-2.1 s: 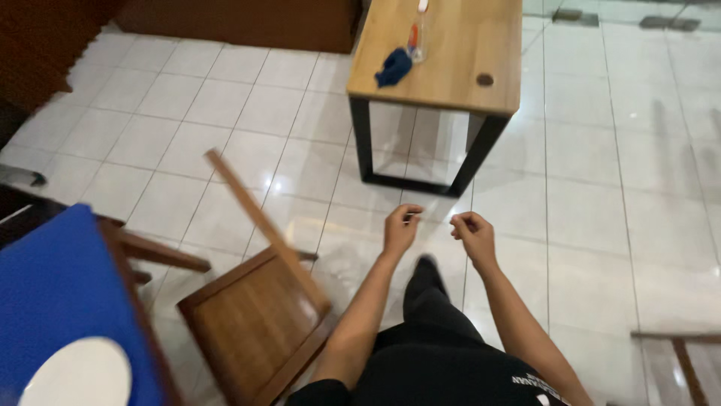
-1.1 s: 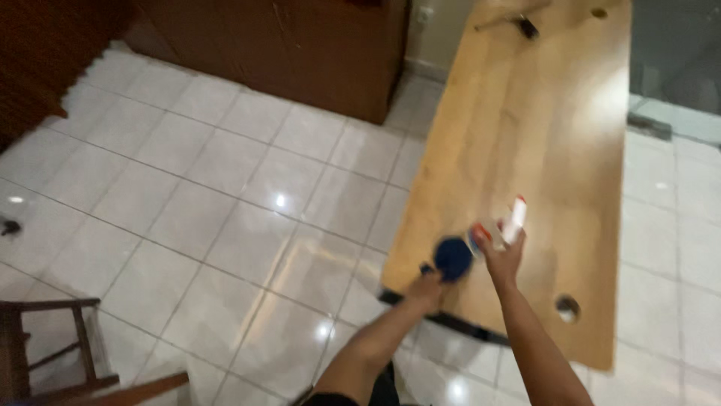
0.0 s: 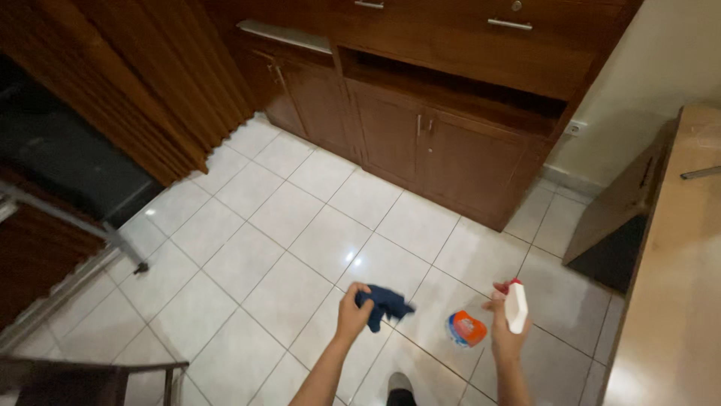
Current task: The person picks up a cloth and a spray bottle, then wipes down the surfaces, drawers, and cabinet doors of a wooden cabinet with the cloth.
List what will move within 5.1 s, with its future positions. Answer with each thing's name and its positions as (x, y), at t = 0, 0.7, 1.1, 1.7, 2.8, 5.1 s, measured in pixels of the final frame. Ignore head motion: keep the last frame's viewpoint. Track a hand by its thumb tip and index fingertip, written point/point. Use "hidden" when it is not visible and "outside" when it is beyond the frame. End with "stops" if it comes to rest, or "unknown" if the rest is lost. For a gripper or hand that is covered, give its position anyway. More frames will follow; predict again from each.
blue cloth: (383, 304) (310, 135) (283, 24) outside outside outside
spray bottle with white and red trigger: (484, 321) (429, 117) (407, 27) outside outside outside
left hand: (369, 300)/(367, 292) (330, 147)/(325, 146) (305, 44)/(300, 37) outside outside outside
right hand: (497, 297)/(505, 284) (462, 102)/(466, 102) outside outside outside outside

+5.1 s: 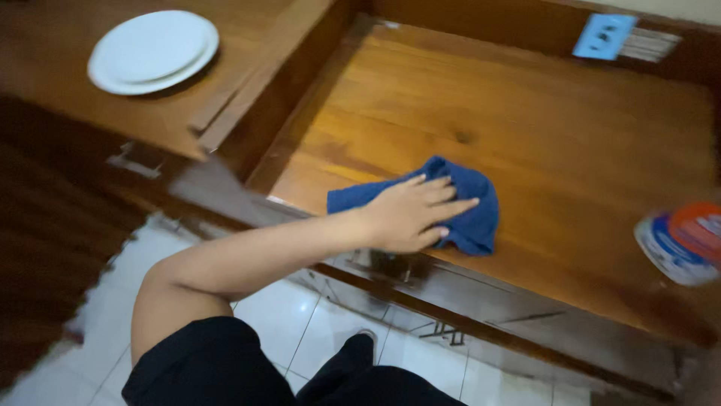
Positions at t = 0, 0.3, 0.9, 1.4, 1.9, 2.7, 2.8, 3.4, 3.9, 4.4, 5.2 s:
blue cloth: (439, 203) (497, 118) (607, 258) (718, 303) outside outside outside outside (706, 291) outside (527, 89)
spray bottle with white and red trigger: (693, 239) outside outside outside outside outside outside outside outside outside outside
left hand: (446, 234)/(475, 200) (519, 145)/(533, 104) (596, 276)/(659, 275) (705, 330)/outside outside outside outside outside (682, 293)/outside (708, 256)/outside (517, 103)/(534, 78)
right hand: (708, 173)/(717, 153) outside outside outside outside outside outside outside outside outside outside

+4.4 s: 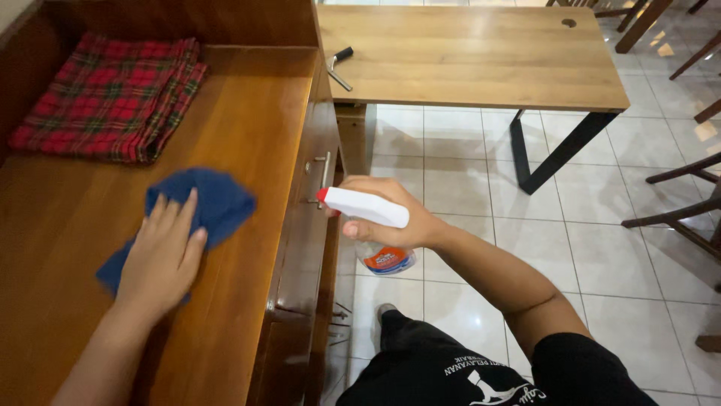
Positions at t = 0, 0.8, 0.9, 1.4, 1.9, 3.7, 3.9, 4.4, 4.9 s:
blue cloth: (189, 220) outside outside (79, 358) (18, 273) outside outside outside (305, 280)
spray bottle with white and red trigger: (377, 235) (301, 237) (278, 236) (309, 126) (249, 127) hidden (371, 375) (445, 376) (500, 295)
left hand: (201, 234)/(189, 194) outside outside (114, 365)/(82, 327) (69, 247)/(27, 223) outside outside outside/(241, 398) (321, 296)/(314, 272)
right hand: (342, 235)/(332, 212) (242, 250)/(241, 233) (217, 245)/(204, 222) (252, 53)/(242, 60) (193, 69)/(184, 56) unknown

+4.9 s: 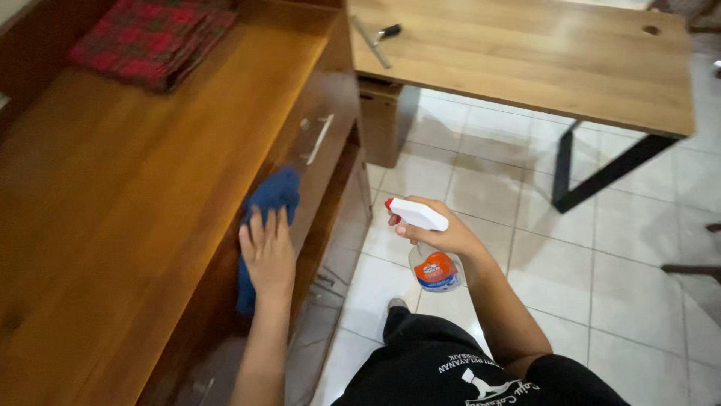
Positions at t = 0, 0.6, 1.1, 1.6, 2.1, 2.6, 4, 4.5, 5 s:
blue cloth: (268, 214) (288, 221) (304, 215) (321, 205) (323, 217) (333, 228) (371, 226) (376, 226) (353, 224)
spray bottle with white and red trigger: (428, 248) (449, 232) (445, 229) (464, 249) (465, 274) (441, 275) (423, 252) (412, 252) (391, 244)
left hand: (280, 231)/(277, 209) (297, 233)/(295, 212) (310, 230)/(310, 207) (323, 215)/(323, 199) (328, 224)/(328, 209) (330, 231)/(326, 216) (361, 228)/(360, 213) (363, 230)/(362, 215) (347, 234)/(342, 218)
right hand: (398, 230)/(390, 212) (419, 209)/(413, 194) (417, 204)/(411, 191) (439, 218)/(437, 205) (439, 244)/(438, 231) (426, 245)/(423, 230) (424, 230)/(427, 222) (392, 233)/(405, 212) (399, 218)/(395, 208)

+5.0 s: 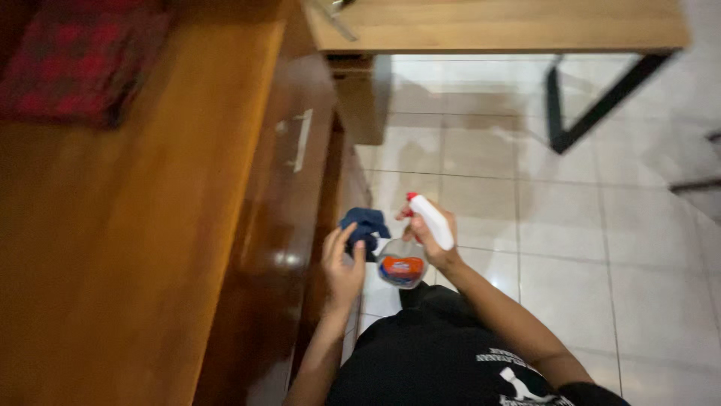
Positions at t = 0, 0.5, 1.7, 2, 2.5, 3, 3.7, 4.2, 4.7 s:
blue cloth: (364, 231) hidden (327, 159) (290, 290) (314, 205) (331, 170) (332, 199) (277, 273) (267, 299)
spray bottle with white and red trigger: (410, 248) (397, 243) (323, 365) (310, 390) (316, 335) (328, 301) (330, 296) (304, 391) outside
left hand: (359, 243)/(351, 226) (412, 267)/(392, 224) (347, 354)/(316, 344) (333, 374)/(300, 372) (341, 329)/(309, 320) (356, 299)/(325, 287) (358, 297)/(327, 283) (334, 373)/(297, 373) outside
right hand: (414, 221)/(407, 207) (383, 241)/(376, 214) (321, 168)/(325, 153) (284, 305)/(284, 290) (313, 202)/(318, 181) (334, 156)/(331, 136) (329, 201)/(333, 177) (281, 299)/(269, 276) (270, 320)/(256, 306)

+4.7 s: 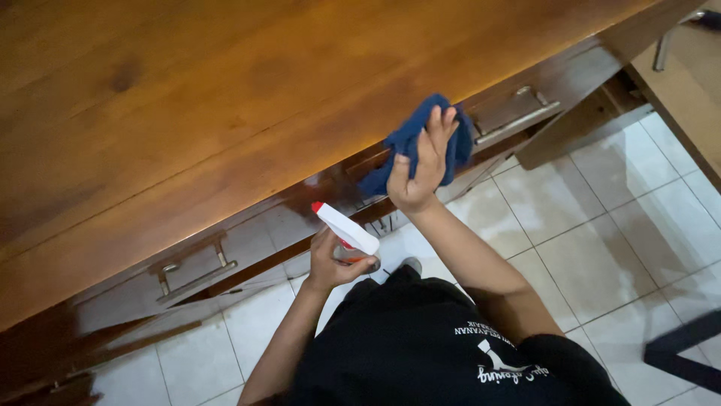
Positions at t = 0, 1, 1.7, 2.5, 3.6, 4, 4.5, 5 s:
blue cloth: (424, 144) (521, 147) (630, 98) (431, 200) (399, 271) (350, 223) (356, 222) (354, 229)
spray bottle with white and red trigger: (350, 240) (402, 236) (425, 243) (338, 309) (323, 352) (300, 368) (285, 372) (277, 377)
left hand: (376, 259)/(358, 230) (424, 254)/(412, 229) (445, 260)/(435, 234) (356, 300)/(328, 290) (338, 346)/(323, 318) (312, 358)/(296, 339) (294, 361)/(282, 342) (289, 365)/(275, 348)
right hand: (403, 161)/(417, 139) (546, 127)/(572, 115) (646, 93)/(665, 79) (426, 204)/(456, 182) (410, 266)/(421, 244) (321, 235)/(331, 213) (346, 224)/(361, 200) (353, 237)/(356, 227)

